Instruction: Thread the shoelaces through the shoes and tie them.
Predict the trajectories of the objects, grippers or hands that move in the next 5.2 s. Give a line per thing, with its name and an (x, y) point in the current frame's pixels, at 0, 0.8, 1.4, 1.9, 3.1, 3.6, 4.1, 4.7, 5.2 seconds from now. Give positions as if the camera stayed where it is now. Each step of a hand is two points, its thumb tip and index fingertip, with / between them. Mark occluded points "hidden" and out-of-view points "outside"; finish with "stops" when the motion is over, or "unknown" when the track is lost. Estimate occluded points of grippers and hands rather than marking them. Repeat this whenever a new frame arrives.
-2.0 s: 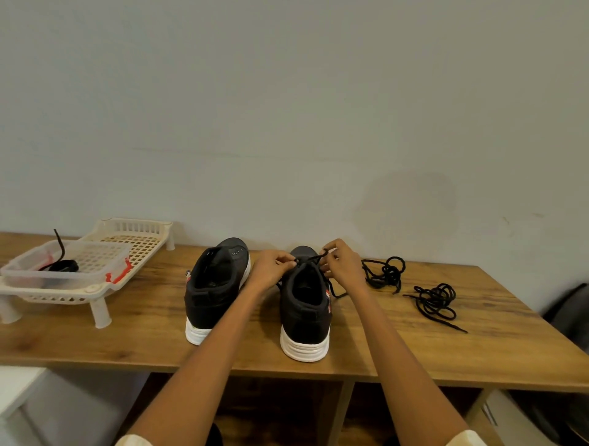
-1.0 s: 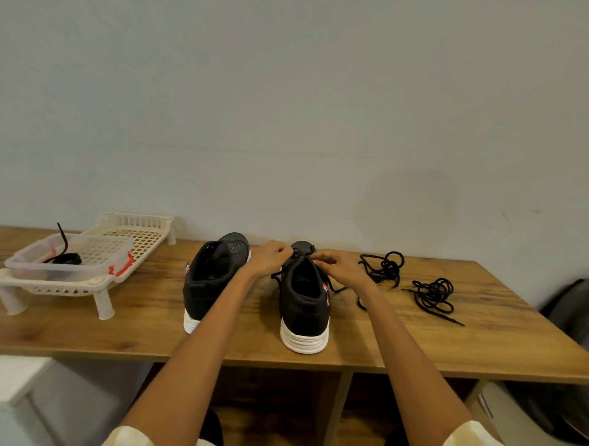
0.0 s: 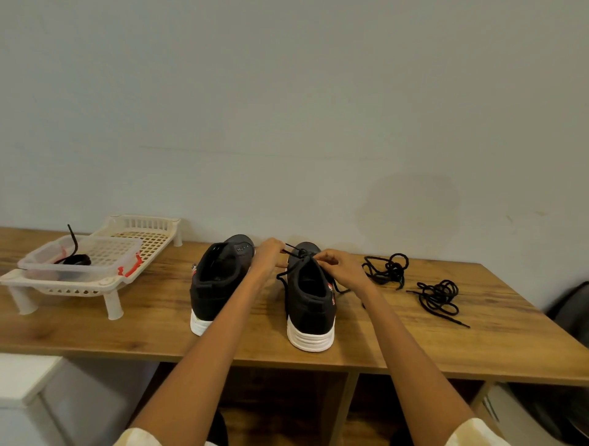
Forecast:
left hand: (281, 247)/(285, 250) (296, 262)/(298, 258) (296, 253)/(295, 260) (294, 250)/(286, 252) (297, 261)/(297, 255) (301, 256)/(302, 258) (302, 255)/(304, 257) (298, 253)/(295, 261) (299, 250)/(298, 261)
right hand: (315, 262)/(312, 263) (323, 252)/(325, 254) (318, 252)/(322, 256) (317, 262)/(310, 260) (318, 263)/(314, 263) (334, 259)/(328, 261) (316, 259)/(313, 260) (321, 255)/(316, 258) (317, 262)/(315, 261)

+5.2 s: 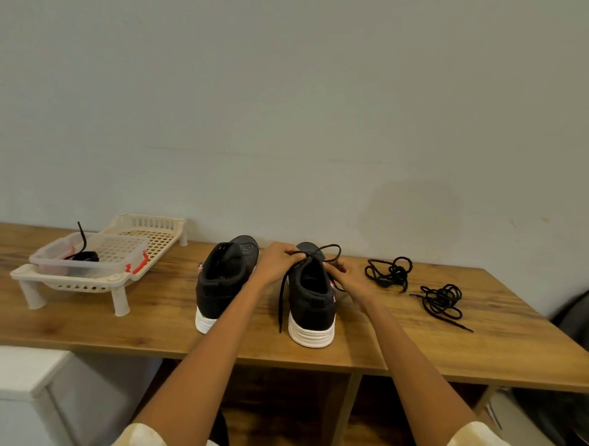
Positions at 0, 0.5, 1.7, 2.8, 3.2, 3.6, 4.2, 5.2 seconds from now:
black sneaker with white sole: (311, 295) (308, 296) (308, 294) (308, 295) (306, 296) (296, 296) (306, 302) (318, 303)
black shoelace: (311, 254) (309, 252) (301, 257) (297, 256) (302, 254) (315, 263) stops
left hand: (304, 252)/(302, 262) (308, 235)/(299, 255) (282, 256)/(285, 268) (255, 223)/(261, 230) (287, 250)/(290, 254) (280, 255)/(272, 260) (297, 261)/(290, 272) (300, 263)/(295, 272)
right hand: (321, 264)/(319, 263) (319, 259)/(315, 262) (318, 260)/(314, 263) (319, 256)/(313, 265) (320, 268)/(316, 272) (360, 263)/(358, 271) (324, 266)/(329, 275) (329, 263)/(332, 277)

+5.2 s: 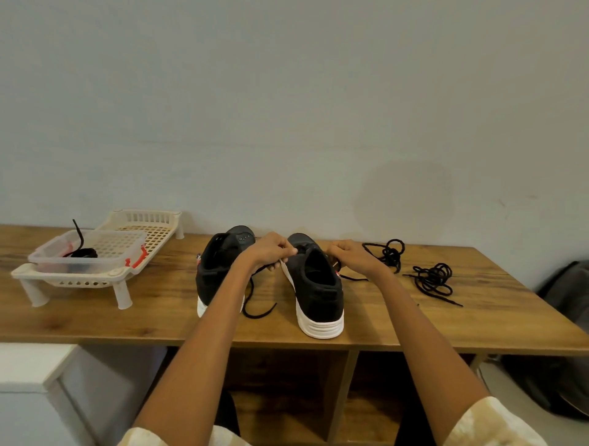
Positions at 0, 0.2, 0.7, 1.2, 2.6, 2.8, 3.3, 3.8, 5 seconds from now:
black shoelace: (308, 252) (313, 252) (327, 212) (308, 215) (296, 202) (301, 209) (304, 206) (319, 217) (311, 253)
left hand: (295, 249)/(292, 258) (296, 245)/(286, 258) (327, 207)/(330, 208) (304, 187)/(312, 193) (290, 175)/(293, 182) (297, 174)/(295, 176) (300, 172)/(311, 190) (309, 216)/(324, 210) (307, 251)/(301, 256)
right hand: (324, 248)/(327, 261) (329, 244)/(334, 259) (340, 168)/(327, 163) (321, 203)/(317, 221) (313, 191)/(307, 202) (325, 194)/(316, 202) (305, 192)/(306, 213) (321, 202)/(322, 196) (342, 251)/(351, 258)

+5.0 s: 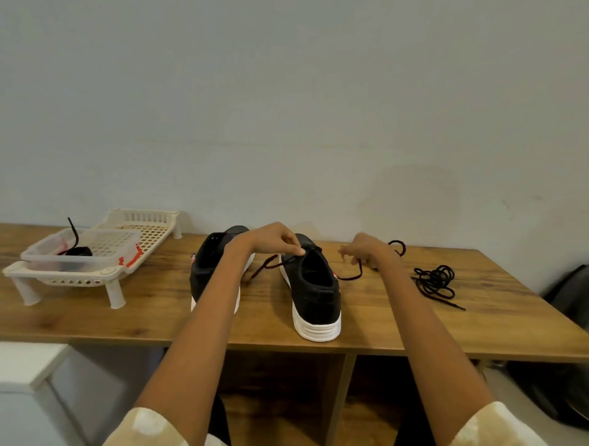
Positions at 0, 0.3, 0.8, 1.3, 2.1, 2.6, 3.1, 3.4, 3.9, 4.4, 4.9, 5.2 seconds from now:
black shoelace: (308, 253) (306, 251) (313, 250) (314, 246) (311, 250) (308, 252) (308, 250) (305, 251) (299, 247) (301, 236) (303, 243) (304, 245)
left hand: (305, 251)/(298, 256) (306, 249)/(298, 251) (291, 249)/(304, 250) (310, 248)/(309, 247) (296, 251)/(295, 256) (291, 261)/(291, 261) (299, 248)/(297, 250) (300, 255)/(299, 255) (289, 244)/(286, 252) (307, 210)/(303, 226) (297, 246)/(300, 238) (311, 245)/(302, 251)
right hand: (340, 252)/(350, 259) (316, 249)/(321, 254) (333, 251)/(345, 261) (317, 239)/(319, 249) (325, 246)/(333, 255) (318, 254)/(325, 258) (318, 244)/(329, 261) (313, 236)/(307, 246) (309, 233)/(301, 243) (303, 231)/(302, 246) (311, 235)/(306, 241) (312, 239)/(308, 243)

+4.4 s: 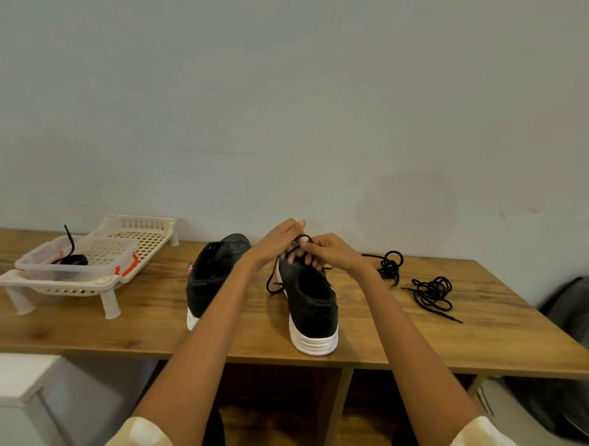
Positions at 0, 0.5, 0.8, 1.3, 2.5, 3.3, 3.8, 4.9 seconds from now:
black shoelace: (299, 247) (301, 254) (302, 256) (301, 255) (299, 255) (304, 258) (310, 257) (311, 256)
left hand: (305, 222)/(301, 237) (295, 257)/(298, 248) (309, 256)/(300, 263) (307, 253)/(304, 261) (306, 233)/(309, 246) (291, 260)/(289, 262) (287, 250)/(262, 242) (304, 250)/(314, 258)
right hand: (301, 242)/(300, 257) (309, 246)/(304, 252) (310, 251)/(306, 254) (309, 256)/(306, 253) (311, 248)/(308, 247) (325, 245)/(326, 247) (354, 242)/(355, 250) (323, 249)/(323, 261)

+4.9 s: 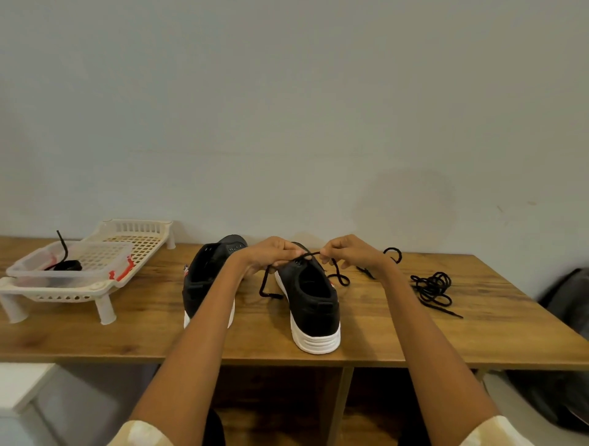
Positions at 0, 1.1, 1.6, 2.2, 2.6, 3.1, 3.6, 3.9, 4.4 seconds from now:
right hand: (320, 248)/(321, 260) (324, 234)/(322, 253) (315, 242)/(318, 253) (312, 259)/(313, 257) (311, 257)/(314, 257) (310, 252)/(306, 255) (324, 232)/(326, 254) (318, 248)/(316, 257) (328, 252)/(328, 259)

